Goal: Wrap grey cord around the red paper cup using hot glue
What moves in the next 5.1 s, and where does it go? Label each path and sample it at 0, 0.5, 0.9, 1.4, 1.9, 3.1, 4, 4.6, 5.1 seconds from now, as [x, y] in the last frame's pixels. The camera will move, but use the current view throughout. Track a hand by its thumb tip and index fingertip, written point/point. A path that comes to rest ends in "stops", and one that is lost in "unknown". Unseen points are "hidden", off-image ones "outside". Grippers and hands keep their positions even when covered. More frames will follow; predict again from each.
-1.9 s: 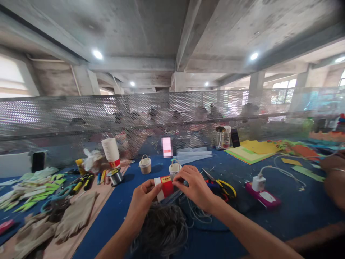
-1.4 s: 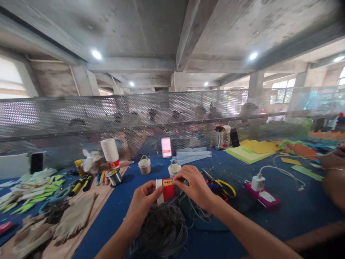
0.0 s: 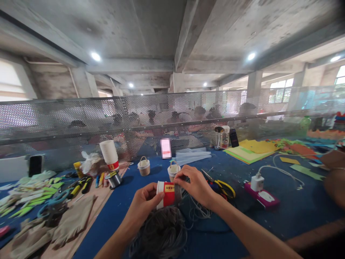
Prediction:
red paper cup: [168, 194] [168, 194] [169, 193] [170, 192] [171, 194] [165, 188] [169, 194] [170, 197] [170, 199]
left hand: [166, 192]/[166, 192] [166, 193]/[167, 191] [166, 194]/[168, 191] [166, 195]/[167, 193] [167, 196]/[168, 195] [163, 189]/[167, 182] [171, 195]/[173, 192] stops
right hand: [175, 181]/[175, 182] [176, 180]/[176, 181] [176, 179]/[177, 180] [177, 179]/[178, 181] [178, 180]/[177, 181] [174, 200]/[173, 174] [179, 181]/[178, 184] [179, 181]/[178, 184] [177, 182]/[178, 187]

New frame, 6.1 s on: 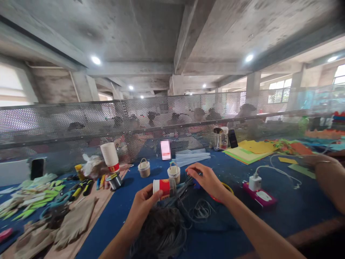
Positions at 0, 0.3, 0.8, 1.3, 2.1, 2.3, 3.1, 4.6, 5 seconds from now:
red paper cup: [164, 189] [163, 185] [163, 187] [160, 184] stops
blue hot glue gun: [197, 185] [200, 185] [202, 176] [191, 169] [182, 191] [183, 191] [182, 190] [183, 188] [185, 187]
left hand: [164, 190]/[166, 186] [164, 190]/[165, 183] [161, 189]/[165, 182] [157, 185]/[160, 181] [156, 184]/[158, 182] [156, 184]/[158, 181] [157, 184]/[158, 183] [160, 187]/[160, 185] [161, 190]/[160, 185]
right hand: [190, 171]/[188, 174] [205, 187]/[206, 181] [207, 180]/[205, 175] [185, 177]/[185, 179] [181, 199]/[189, 201] [182, 199]/[188, 201] [181, 198]/[188, 201] [182, 195]/[190, 199] [183, 194]/[191, 197]

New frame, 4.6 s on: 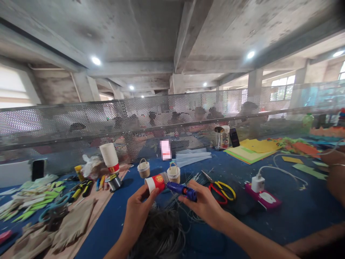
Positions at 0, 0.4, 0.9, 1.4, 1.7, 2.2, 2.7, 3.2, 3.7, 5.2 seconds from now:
blue hot glue gun: [183, 190] [184, 189] [186, 185] [186, 184] [187, 184] [186, 185] [185, 186] [184, 188] [184, 189] [187, 183]
left hand: [159, 189]/[159, 186] [160, 191]/[159, 186] [160, 193]/[160, 190] [160, 194]/[160, 195] [160, 193]/[159, 194] [159, 193]/[158, 189] [159, 190]/[159, 186] [158, 188]/[158, 185] [156, 186]/[157, 184] [162, 195]/[163, 193]
right hand: [181, 198]/[190, 202] [182, 196]/[191, 199] [183, 193]/[189, 194] [183, 192]/[185, 193] [183, 192]/[185, 193] [183, 193]/[184, 193] [182, 195]/[183, 195] [181, 197]/[183, 196] [181, 198]/[183, 197] [184, 190]/[185, 192]

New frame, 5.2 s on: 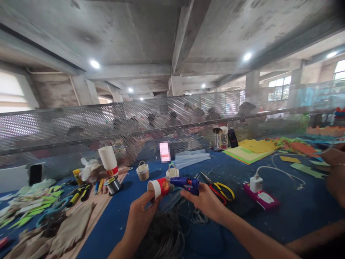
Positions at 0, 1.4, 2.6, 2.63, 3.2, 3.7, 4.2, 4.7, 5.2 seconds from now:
red paper cup: [160, 188] [157, 185] [162, 193] [161, 193] [163, 197] [164, 198] stops
blue hot glue gun: [186, 185] [197, 182] [209, 190] stops
left hand: [161, 197]/[162, 195] [158, 192]/[158, 187] [161, 196]/[163, 191] [161, 196]/[163, 192] [163, 198]/[165, 197] [162, 202]/[164, 200] [162, 202]/[163, 203] [162, 203]/[163, 204] [163, 205]/[163, 206]
right hand: [183, 192]/[184, 193] [205, 188]/[202, 182] [171, 190]/[171, 188] [170, 189]/[170, 188] [173, 184]/[173, 184] [173, 184]/[173, 185] [175, 183]/[175, 184] [175, 183]/[176, 184] [175, 186]/[175, 187]

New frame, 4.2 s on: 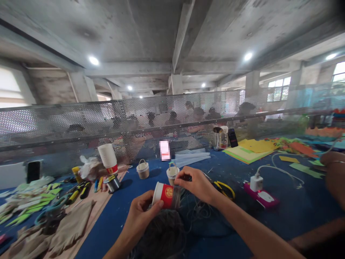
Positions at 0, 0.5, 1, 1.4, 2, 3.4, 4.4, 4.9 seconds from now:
red paper cup: [165, 196] [166, 197] [167, 198] [167, 199] [168, 201] [162, 195] [156, 187] [159, 188]
blue hot glue gun: [213, 188] [213, 188] [213, 188] [213, 188] [213, 188] [213, 188] [213, 188] [204, 186]
left hand: [163, 200]/[164, 201] [164, 201]/[164, 202] [165, 203]/[164, 204] [164, 206]/[164, 207] [165, 206]/[166, 206] [160, 189]/[165, 193] [157, 189]/[159, 183] [159, 190]/[160, 185]
right hand: [176, 181]/[177, 182] [177, 181]/[178, 182] [176, 184]/[176, 185] [176, 187]/[176, 188] [175, 186]/[176, 191] [172, 205]/[170, 179] [198, 183]/[198, 183] [206, 190]/[207, 183]

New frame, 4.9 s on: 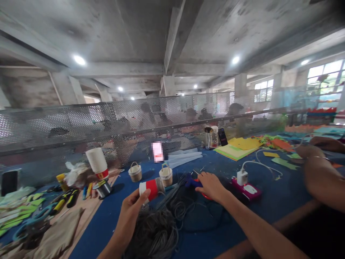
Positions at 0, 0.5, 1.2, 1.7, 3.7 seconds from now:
blue hot glue gun: [193, 183] [192, 163] [175, 180] [173, 185] [176, 185]
right hand: [197, 188]/[198, 181] [196, 169]/[197, 162] [178, 194]/[181, 193] [178, 199]/[185, 199] [178, 198]/[187, 199]

